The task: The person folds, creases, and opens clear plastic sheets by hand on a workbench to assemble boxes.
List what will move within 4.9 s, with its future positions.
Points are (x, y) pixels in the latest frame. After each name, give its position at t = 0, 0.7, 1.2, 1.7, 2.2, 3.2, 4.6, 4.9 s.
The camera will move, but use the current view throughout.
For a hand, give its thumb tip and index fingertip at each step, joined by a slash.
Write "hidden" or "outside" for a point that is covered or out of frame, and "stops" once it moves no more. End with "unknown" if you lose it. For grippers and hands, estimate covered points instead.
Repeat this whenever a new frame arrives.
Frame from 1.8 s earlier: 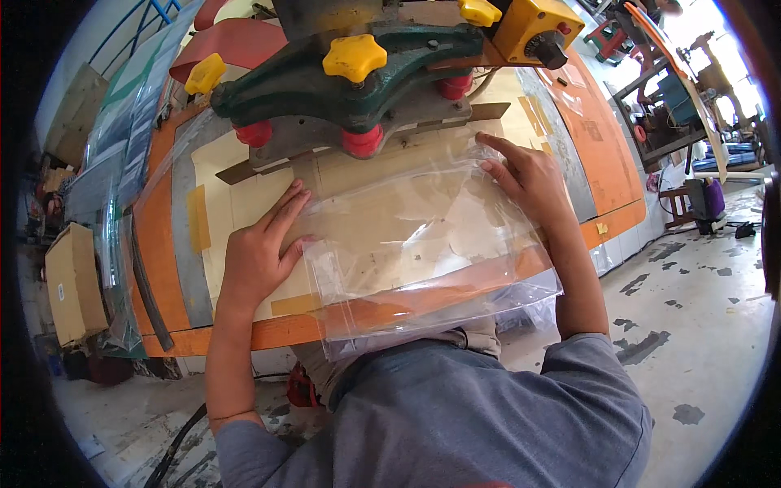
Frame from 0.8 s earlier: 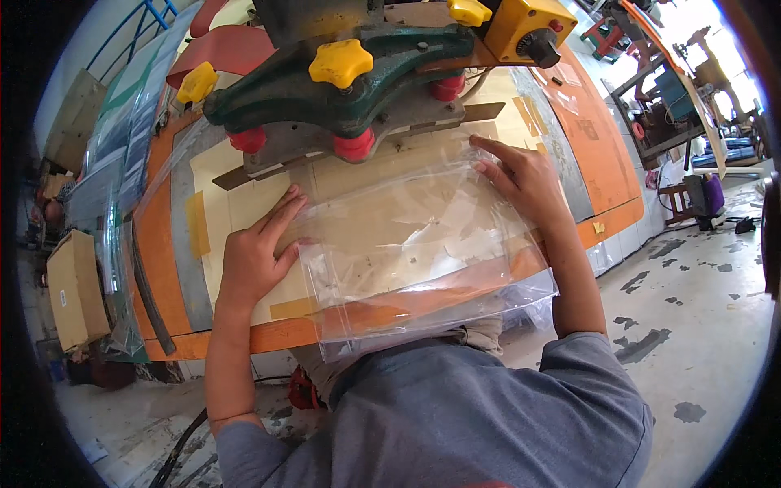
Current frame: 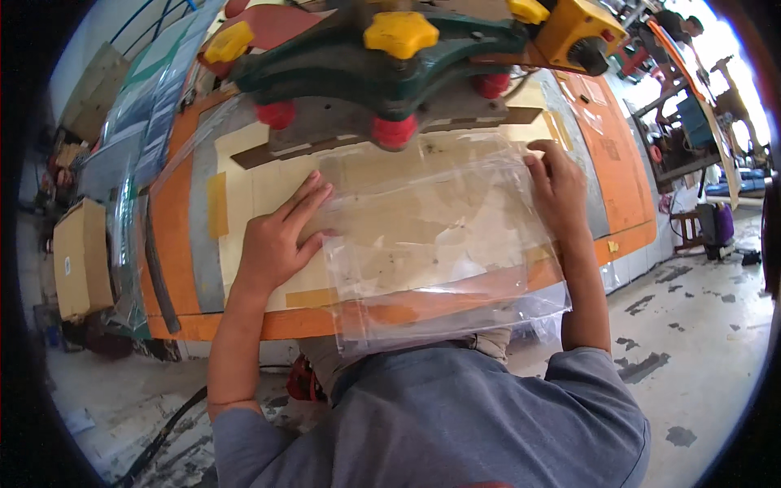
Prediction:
right hand: (523, 158)/(530, 150) (523, 155)/(527, 157) (519, 168)/(523, 155) (514, 162)/(518, 141) (515, 165)/(513, 148) (516, 164)/(506, 148) (524, 180)/(519, 173) (527, 178)/(523, 173)

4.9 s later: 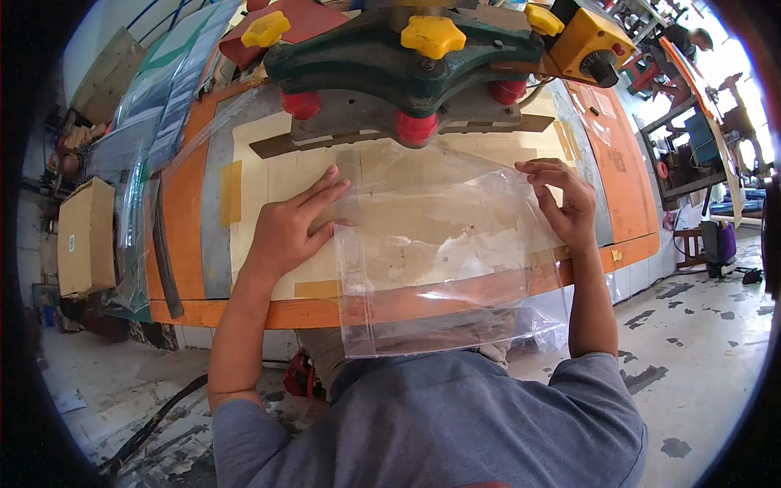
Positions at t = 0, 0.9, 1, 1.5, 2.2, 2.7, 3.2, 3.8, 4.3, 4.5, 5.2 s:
clear plastic box sleeve: (444, 250) (443, 253) (443, 253) (445, 265) (456, 272) (456, 287) (451, 285) stops
left hand: (330, 230)/(346, 185) (323, 231)/(345, 187) (328, 229)/(346, 186) (334, 234)/(349, 190) (316, 211)/(322, 188) (339, 223)/(328, 218) (332, 216)/(318, 217) (341, 222)/(327, 220) (338, 218)/(326, 220) (336, 217)/(324, 221) (329, 211)/(326, 224)
right hand: (536, 185)/(533, 179) (543, 183)/(541, 180) (543, 183)/(541, 180) (550, 179)/(549, 171) (555, 169)/(552, 157) (546, 180)/(535, 155) (541, 194)/(534, 194) (540, 187)/(536, 185) (541, 175)/(546, 190) (539, 171)/(546, 191) (540, 168)/(542, 187)

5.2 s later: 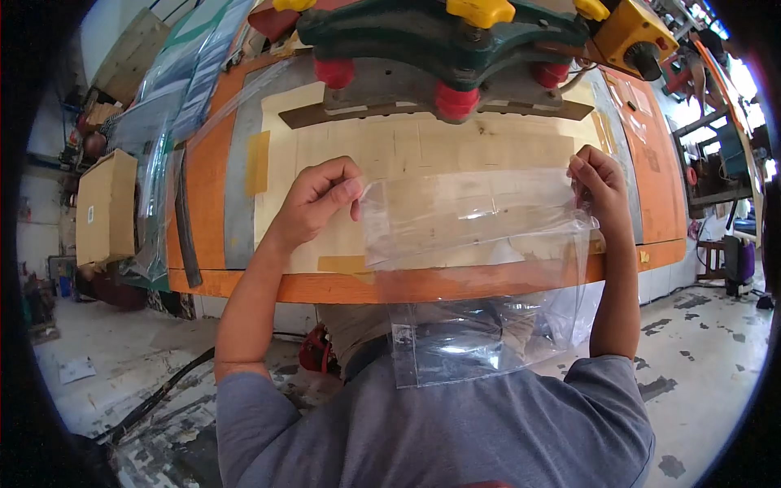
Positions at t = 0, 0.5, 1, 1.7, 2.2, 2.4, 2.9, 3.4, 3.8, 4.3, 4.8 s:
clear plastic box sleeve: (476, 271) (477, 270) (480, 267) (479, 266) (471, 270) (469, 270) (464, 261) (463, 261) (452, 261) (459, 264) (479, 254)
left hand: (357, 185)/(353, 198) (352, 186)/(363, 189) (357, 210)/(373, 184) (369, 228)/(379, 177) (371, 208)/(380, 180) (356, 196)/(374, 188) (341, 179)/(364, 171) (349, 179)/(355, 170) (346, 177)/(346, 168) (358, 188)/(366, 168) (358, 204)/(369, 192)
right hand: (575, 157)/(576, 177) (575, 153)/(574, 173) (580, 152)/(579, 170) (582, 149)/(580, 168) (574, 159)/(569, 170) (578, 159)/(566, 164) (582, 165)/(567, 149) (585, 190)/(567, 145) (574, 191)/(563, 145) (568, 183)/(562, 180) (582, 169)/(574, 166)

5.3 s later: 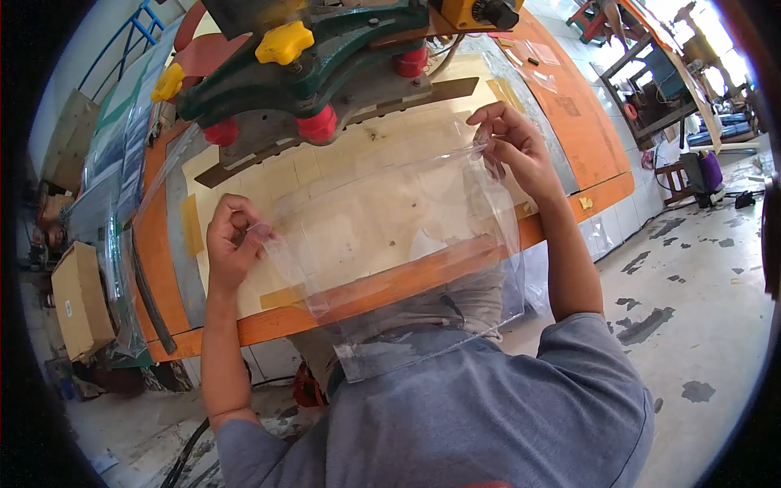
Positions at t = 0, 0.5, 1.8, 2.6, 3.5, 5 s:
clear plastic box sleeve: (397, 250) (380, 244) (353, 309) (352, 340) (332, 332) (329, 328)
left hand: (266, 224)/(259, 217) (221, 266)/(245, 243) (300, 365)/(268, 252) (355, 429)/(382, 318) (262, 366)/(267, 273) (261, 386)/(262, 290)
right hand: (490, 146)/(474, 123) (482, 155)/(478, 115) (414, 255)/(397, 255) (424, 264)/(427, 269) (400, 263)/(407, 270) (396, 250)/(401, 264)

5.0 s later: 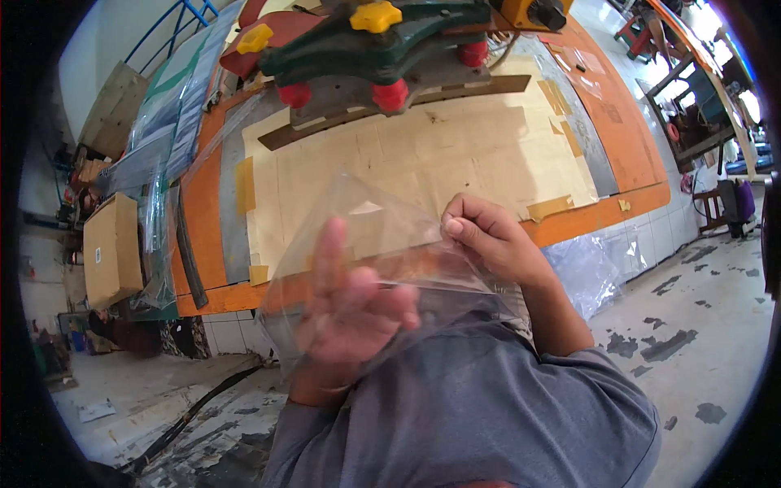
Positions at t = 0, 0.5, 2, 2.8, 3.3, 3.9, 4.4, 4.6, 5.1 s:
clear plastic box sleeve: (378, 281) (395, 319) (373, 285) (371, 285) (366, 277) (364, 283) (366, 288) (366, 287) (430, 195)
left hand: (301, 325)/(326, 226) (433, 411)/(493, 326) (295, 343)/(346, 199) (353, 311)/(355, 196) (336, 301)/(330, 173) (405, 328)/(357, 188) (412, 267)/(366, 181) (405, 261)/(364, 183) (268, 299)/(321, 204)
right hand: (448, 220)/(450, 236) (422, 243)/(433, 245) (450, 214)/(453, 229) (453, 224)/(454, 235) (455, 209)/(449, 205) (445, 289)/(455, 265) (452, 308)/(463, 294) (458, 307)/(467, 296) (615, 169)/(617, 178)

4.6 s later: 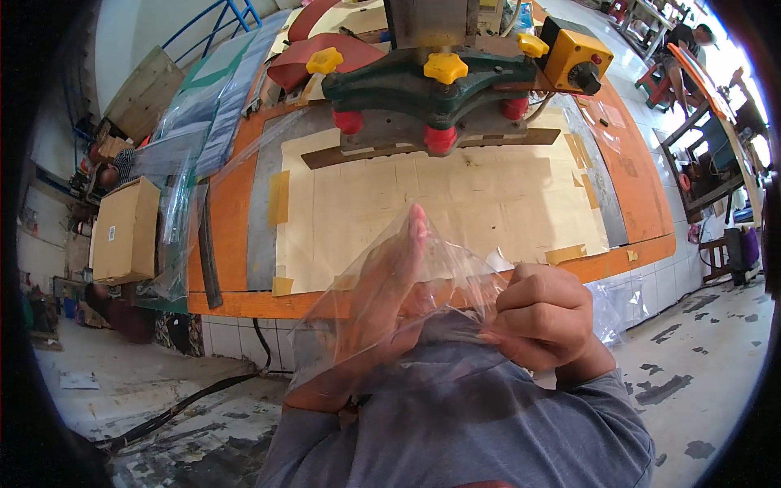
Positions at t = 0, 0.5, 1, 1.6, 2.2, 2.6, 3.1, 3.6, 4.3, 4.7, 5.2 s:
clear plastic box sleeve: (403, 311) (472, 235) (475, 282) (407, 189) (404, 190) (417, 209) (413, 212) (413, 219) (425, 208) (502, 183) (423, 248)
left hand: (437, 292)/(412, 216) (304, 311)/(365, 229) (442, 284)/(428, 175) (246, 214)/(234, 204) (268, 204)/(248, 193) (254, 193)/(233, 193) (247, 213)/(226, 210) (273, 258)/(244, 237) (346, 259)/(329, 253) (408, 322)/(424, 320) (394, 309)/(398, 297)
right hand: (483, 336)/(494, 327) (628, 225)/(629, 233) (602, 200)/(612, 166) (635, 90)/(618, 92) (606, 273)/(589, 159) (588, 193)/(587, 152) (607, 157)/(605, 137) (620, 194)/(598, 169) (515, 202)/(506, 184) (545, 210)/(550, 193) unknown

